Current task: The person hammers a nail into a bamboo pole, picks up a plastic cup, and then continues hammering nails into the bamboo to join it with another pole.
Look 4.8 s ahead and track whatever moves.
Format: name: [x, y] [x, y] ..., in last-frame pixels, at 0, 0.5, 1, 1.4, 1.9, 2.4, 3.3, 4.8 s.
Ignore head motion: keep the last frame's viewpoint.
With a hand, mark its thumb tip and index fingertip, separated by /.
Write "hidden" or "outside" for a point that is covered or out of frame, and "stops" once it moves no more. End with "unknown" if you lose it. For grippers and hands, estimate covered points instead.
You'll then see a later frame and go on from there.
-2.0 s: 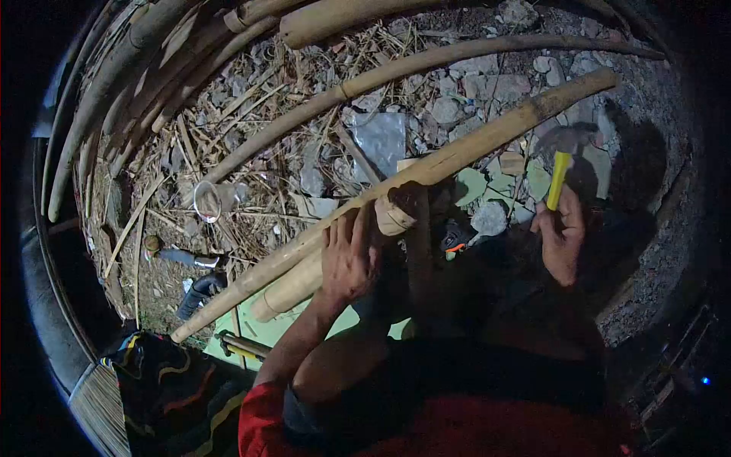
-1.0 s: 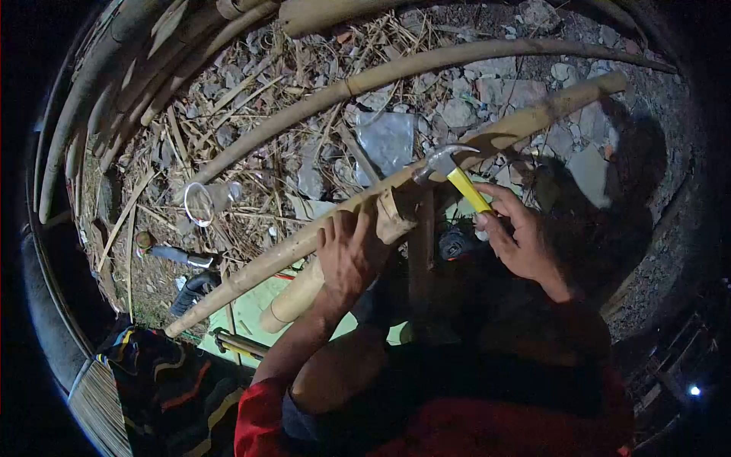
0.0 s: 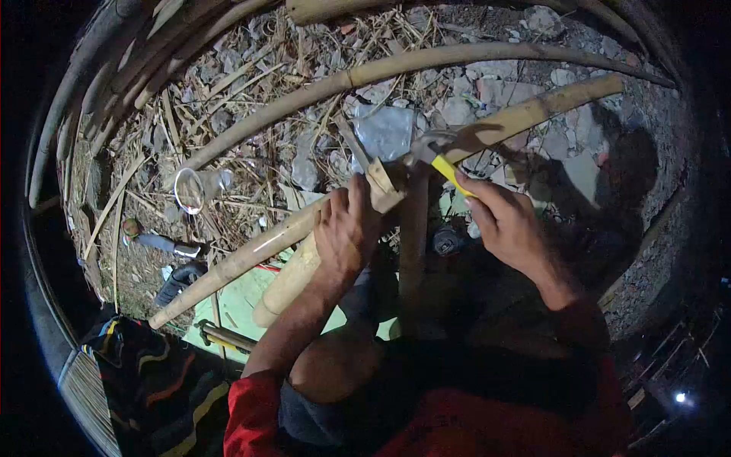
claw hammer with yellow handle: [450, 173] [495, 152] [512, 143] [492, 138] [481, 145] [433, 243] [416, 198] [405, 193]
short thick bamboo piece with notched end: [328, 243] [326, 246] [326, 246] [321, 248] [318, 246] [338, 231] [333, 224] [333, 232]
left hand: [380, 213]/[355, 175] [385, 215]/[352, 179] [382, 215]/[354, 181] [379, 216]/[353, 177] [373, 218]/[354, 185] [379, 225]/[347, 169] [372, 223]/[354, 165] [345, 255]/[309, 223]
right hand: [482, 194]/[475, 168] [508, 187]/[506, 163] [512, 189]/[512, 162] [499, 187]/[492, 160] [508, 180]/[499, 152] [456, 260]/[442, 233] [441, 201]/[429, 193] [427, 195]/[426, 185]

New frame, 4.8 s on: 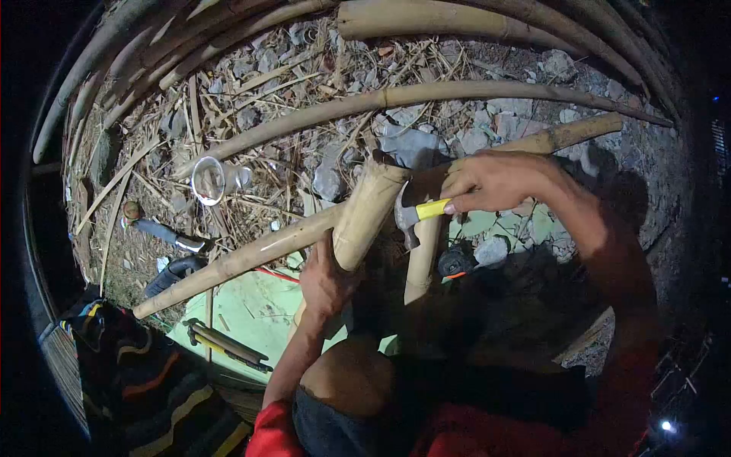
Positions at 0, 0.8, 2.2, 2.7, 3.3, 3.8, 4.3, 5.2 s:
claw hammer with yellow handle: [432, 209] [438, 232] [423, 311] [433, 261] [469, 173] [476, 118] [465, 168] [470, 182]
short thick bamboo piece with notched end: [352, 242] [353, 247] [338, 249] [339, 253] [355, 235] [355, 246] [357, 246] [350, 247]
left hand: [360, 266]/[329, 231] [361, 263]/[335, 231] [342, 241]/[349, 223] [305, 212]/[278, 183] [397, 219]/[362, 181] [405, 227]/[375, 187] [406, 222]/[377, 185] [402, 226]/[380, 189]
right hand: [453, 213]/[450, 204] [448, 248]/[448, 232] [457, 320]/[436, 304] [457, 277]/[448, 258] [489, 192]/[483, 166] [498, 145]/[484, 114] [476, 192]/[477, 165] [484, 202]/[483, 183]

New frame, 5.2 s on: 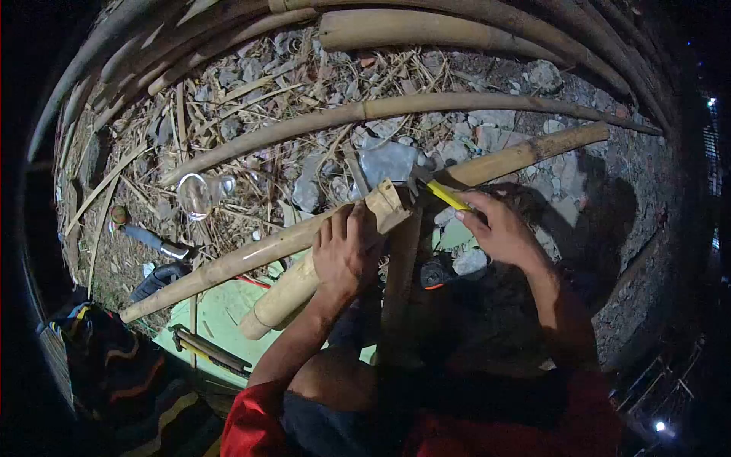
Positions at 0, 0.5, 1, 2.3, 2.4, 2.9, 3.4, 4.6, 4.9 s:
claw hammer with yellow handle: [447, 197] [466, 184] [462, 161] [481, 215] [467, 234] [427, 242] [432, 237] [449, 178] [447, 191]
short thick bamboo piece with notched end: [327, 259] [327, 259] [330, 257] [345, 235] [349, 235] [347, 239] [346, 236] [325, 208] [327, 215]
long yellowish bamboo pole: [362, 213] [362, 213] [362, 213] [362, 213] [362, 213] [362, 213] [362, 213] [346, 184] [348, 187]
left hand: [379, 239]/[357, 202] [378, 238]/[358, 207] [375, 238]/[359, 197] [404, 224]/[386, 168] [411, 222]/[391, 163] [410, 199]/[395, 171] [412, 197]/[395, 172] [390, 201]/[350, 169] [391, 200]/[352, 172]
right hand: [460, 216]/[459, 197] [488, 200]/[481, 182] [484, 178]/[471, 155] [497, 231]/[491, 205] [484, 247]/[476, 225] [442, 250]/[432, 235] [452, 245]/[443, 230] [452, 187]/[479, 187] [448, 202]/[476, 208]

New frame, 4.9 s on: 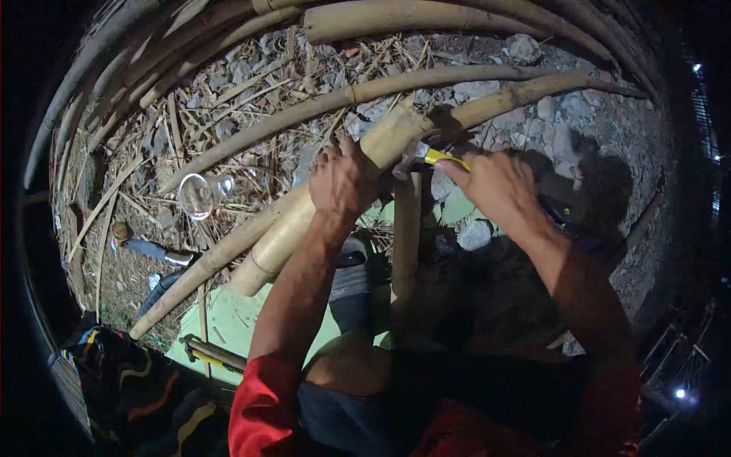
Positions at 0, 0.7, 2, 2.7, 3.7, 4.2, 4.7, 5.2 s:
claw hammer with yellow handle: [442, 159] [473, 135] [476, 175] [474, 186] [450, 205] [472, 215] [518, 196] [511, 187]
short thick bamboo piece with notched end: [328, 198] [350, 191] [369, 196] [367, 195] [367, 186] [343, 169] [331, 175] [343, 177]
left hand: [388, 177]/[347, 154] [307, 288]/[282, 262] [325, 280]/[297, 253] [321, 268]/[297, 245] [326, 266]/[298, 243] [328, 271]/[299, 244] [325, 281]/[298, 253] [326, 281]/[296, 251]
right hand: [444, 168]/[473, 173] [478, 146]/[497, 149] [505, 198]/[513, 228] [497, 214]/[504, 239] [479, 242]/[480, 232] [491, 242]/[486, 248] [516, 213]/[523, 201] [423, 163]/[424, 159]

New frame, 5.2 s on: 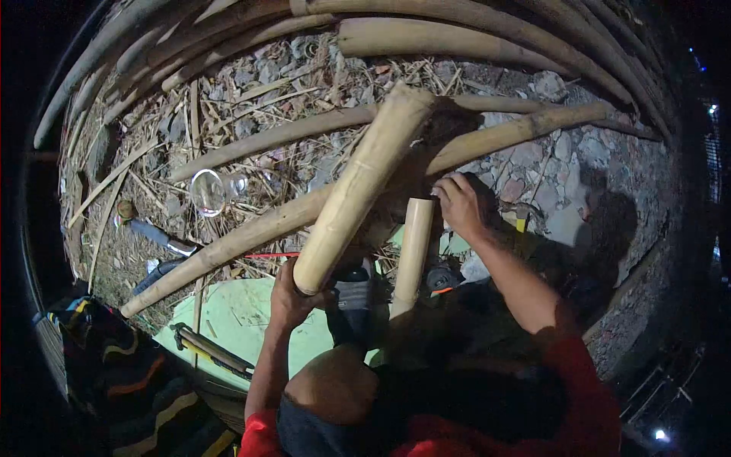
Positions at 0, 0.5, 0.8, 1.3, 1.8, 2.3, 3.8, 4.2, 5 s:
claw hammer with yellow handle: [521, 225] [521, 225] [521, 225] [521, 225] [522, 237] [520, 245] [501, 259] [507, 255] [499, 262]
short thick bamboo piece with notched end: [359, 194] [362, 193] [359, 194] [367, 182] [355, 237] [382, 254] [378, 253] [372, 254] [371, 251]
left hand: [329, 295]/[302, 261] [328, 293]/[300, 260] [325, 294]/[298, 262] [347, 269]/[305, 226] [328, 298]/[306, 264] [396, 275]/[387, 231] [406, 273]/[392, 231] [399, 271]/[388, 230] [395, 267]/[388, 229]
right hand: [439, 191]/[440, 187] [245, 191]/[249, 178] [223, 174]/[223, 160] [518, 239]/[537, 229] [513, 257]/[534, 248] [516, 266]/[524, 256] [497, 274]/[499, 255] [501, 273]/[499, 261] [500, 275]/[500, 254]

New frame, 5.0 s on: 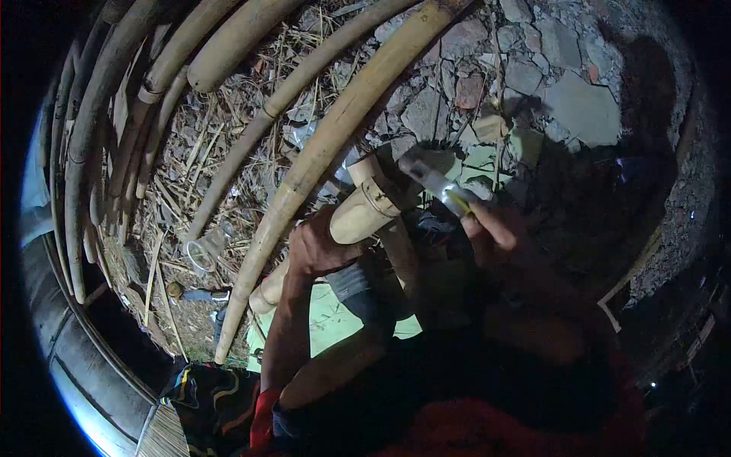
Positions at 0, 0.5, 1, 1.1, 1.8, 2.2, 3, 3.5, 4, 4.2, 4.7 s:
claw hammer with yellow handle: [460, 203] [430, 176] [428, 184] [427, 191] [401, 149] [455, 180] [459, 180] [421, 196] [432, 195] [436, 185] [415, 175]
right hand: [465, 221]/[460, 191] [447, 177]/[441, 180] [434, 190]/[423, 190] [428, 187]/[422, 197] [412, 159]/[418, 156] [469, 200]/[465, 177] [470, 200]/[464, 168] [445, 227]/[423, 201] [451, 218]/[436, 188] [444, 194]/[426, 177] [421, 187]/[416, 188]

